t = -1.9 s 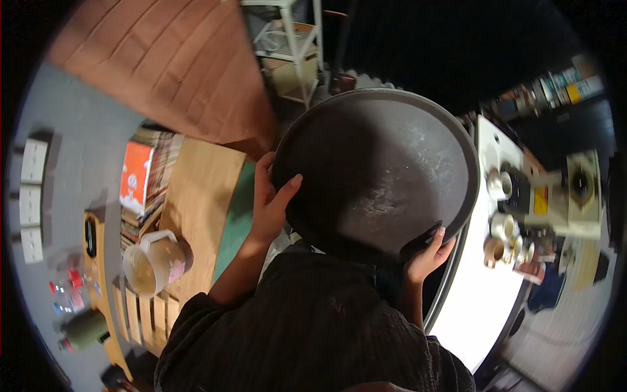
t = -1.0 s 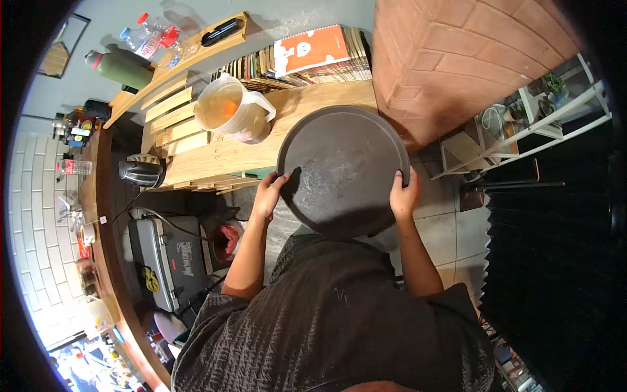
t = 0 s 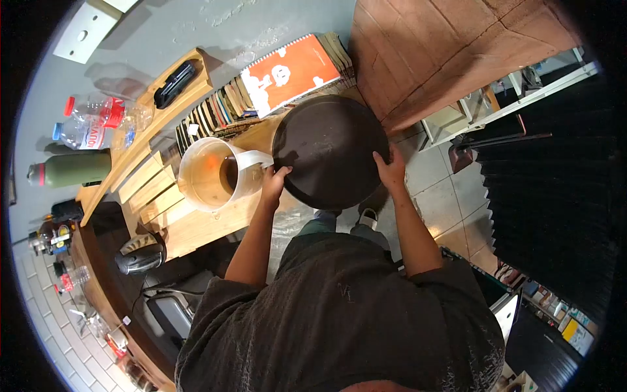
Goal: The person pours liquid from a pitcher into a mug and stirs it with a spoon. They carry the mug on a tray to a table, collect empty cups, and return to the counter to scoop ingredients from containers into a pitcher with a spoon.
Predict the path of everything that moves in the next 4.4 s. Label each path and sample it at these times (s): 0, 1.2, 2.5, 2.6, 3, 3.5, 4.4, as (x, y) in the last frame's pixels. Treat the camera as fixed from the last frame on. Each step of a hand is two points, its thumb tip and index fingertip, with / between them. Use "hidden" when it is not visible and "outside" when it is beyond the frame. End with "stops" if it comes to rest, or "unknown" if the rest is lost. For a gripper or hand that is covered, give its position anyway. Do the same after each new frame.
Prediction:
round dark serving tray: (331, 152) (335, 173) stops
left hand: (289, 168)/(287, 159) (452, 319)/(453, 312) (470, 360)/(469, 355) (470, 361)/(468, 357) (463, 369)/(460, 365) (440, 387)/(434, 386) outside
right hand: (376, 152)/(389, 141) (445, 377)/(448, 376) outside outside outside outside outside

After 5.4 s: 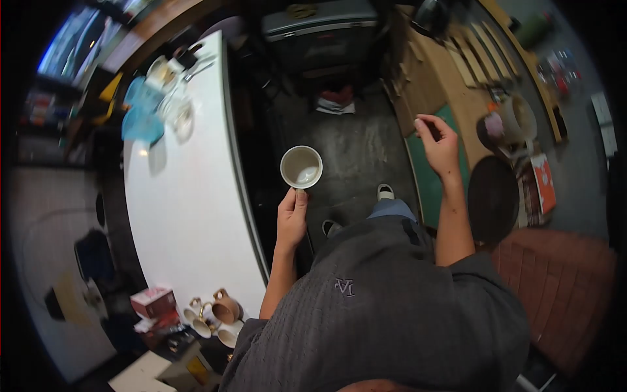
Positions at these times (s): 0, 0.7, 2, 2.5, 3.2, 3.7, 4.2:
white mug with gold handle: (302, 168) (465, 112) (471, 38) (516, 72) (526, 64) (524, 60) (521, 59)
large translucent plastic pitcher: (507, 125) (524, 119) (541, 94) (569, 126) (566, 100) (561, 89) (557, 88)
left hand: (300, 188)/(310, 194) (463, 120)/(460, 137) (461, 34)/(452, 41) (506, 64)/(495, 69) (517, 56)/(507, 65) (514, 52)/(503, 61) (512, 53)/(504, 60)
right hand: (416, 124)/(416, 118) (519, 142)/(516, 144) (593, 116)/(577, 120) unknown

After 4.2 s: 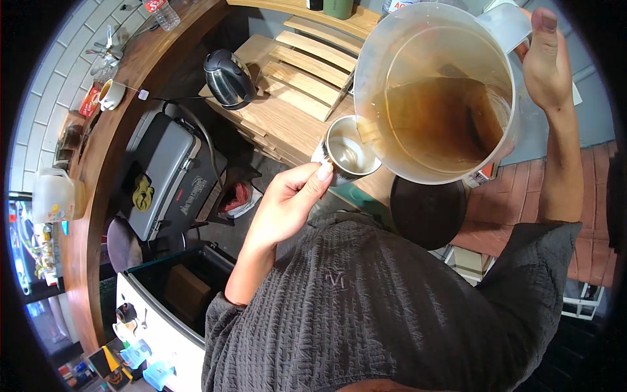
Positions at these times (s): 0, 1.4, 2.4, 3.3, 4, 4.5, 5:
white mug with gold handle: (351, 148) (339, 166) (336, 165) (341, 161) (341, 157) (338, 159) (336, 160)
large translucent plastic pitcher: (438, 95) (425, 114) (426, 116) (430, 112) stops
left hand: (328, 171)/(325, 194) (321, 187)/(317, 213) (315, 186)/(321, 209) (320, 182)/(326, 206) (321, 179)/(327, 203) (319, 181)/(324, 209) (318, 182)/(323, 208)
right hand: (546, 21)/(505, 7) (542, 24)/(490, 14) (540, 30)/(490, 17) (541, 29)/(495, 16) (536, 24)/(493, 14) (535, 23)/(490, 11) (533, 20)/(489, 10)

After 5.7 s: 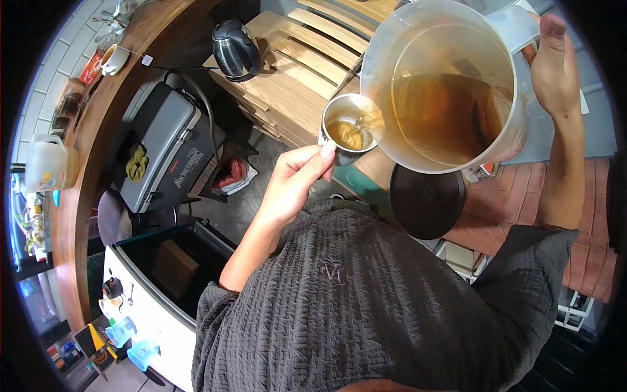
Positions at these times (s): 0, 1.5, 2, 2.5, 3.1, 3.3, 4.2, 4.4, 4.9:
white mug with gold handle: (350, 126) (353, 130) (352, 131) (348, 132) (343, 131) (343, 132) (350, 134) (352, 133) (362, 130)
large translucent plastic pitcher: (443, 88) (446, 87) (446, 88) (442, 88) (440, 87) (439, 89) (445, 92) (447, 92) (455, 93)
left hand: (328, 148)/(333, 176) (330, 150)/(332, 179) (330, 150)/(330, 180) (326, 151)/(329, 181) (324, 151)/(326, 180) (323, 152)/(325, 181) (329, 154)/(329, 184) (331, 152)/(331, 181) (342, 149)/(342, 177)

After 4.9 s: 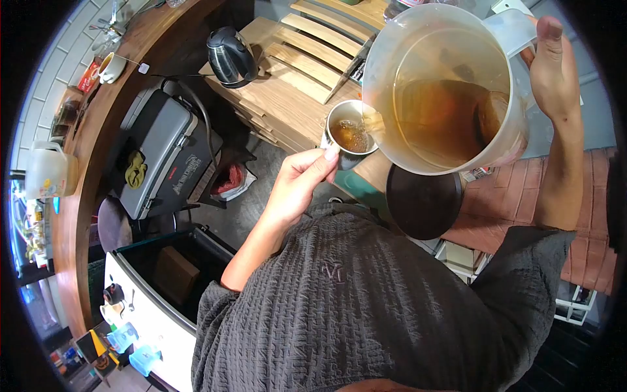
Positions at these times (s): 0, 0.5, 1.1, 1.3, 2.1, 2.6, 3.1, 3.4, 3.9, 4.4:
white mug with gold handle: (352, 131) (367, 128) (382, 120) (372, 115) (299, 128) (305, 153) (261, 182) (187, 252) (173, 343) (179, 361)
large translucent plastic pitcher: (443, 91) (456, 93) (465, 91) (460, 91) (387, 110) (389, 109) (392, 114) (392, 114) hidden hidden
left hand: (332, 151)/(334, 178) (348, 145)/(347, 174) (360, 135)/(357, 165) (352, 129)/(350, 158) (280, 152)/(291, 172) (292, 186)/(299, 186) (250, 218)/(262, 210) (187, 283)/(208, 287) (183, 357)/(194, 356) (188, 370)/(191, 363)

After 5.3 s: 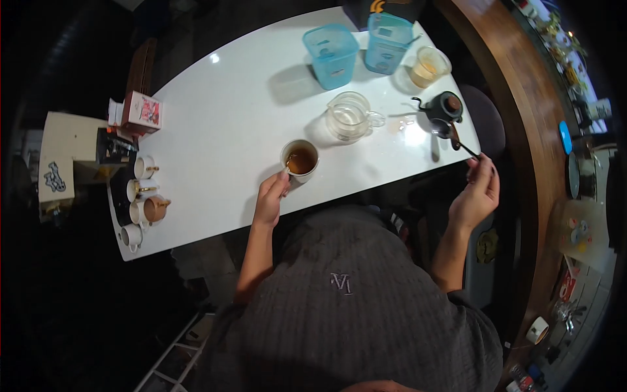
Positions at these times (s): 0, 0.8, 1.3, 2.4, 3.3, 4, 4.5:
white mug with gold handle: (300, 160) (289, 157) stops
long metal spoon: (458, 143) (286, 156) stops
right hand: (485, 161)/(478, 153) (286, 156)/(289, 151) (283, 158)/(283, 154) stops

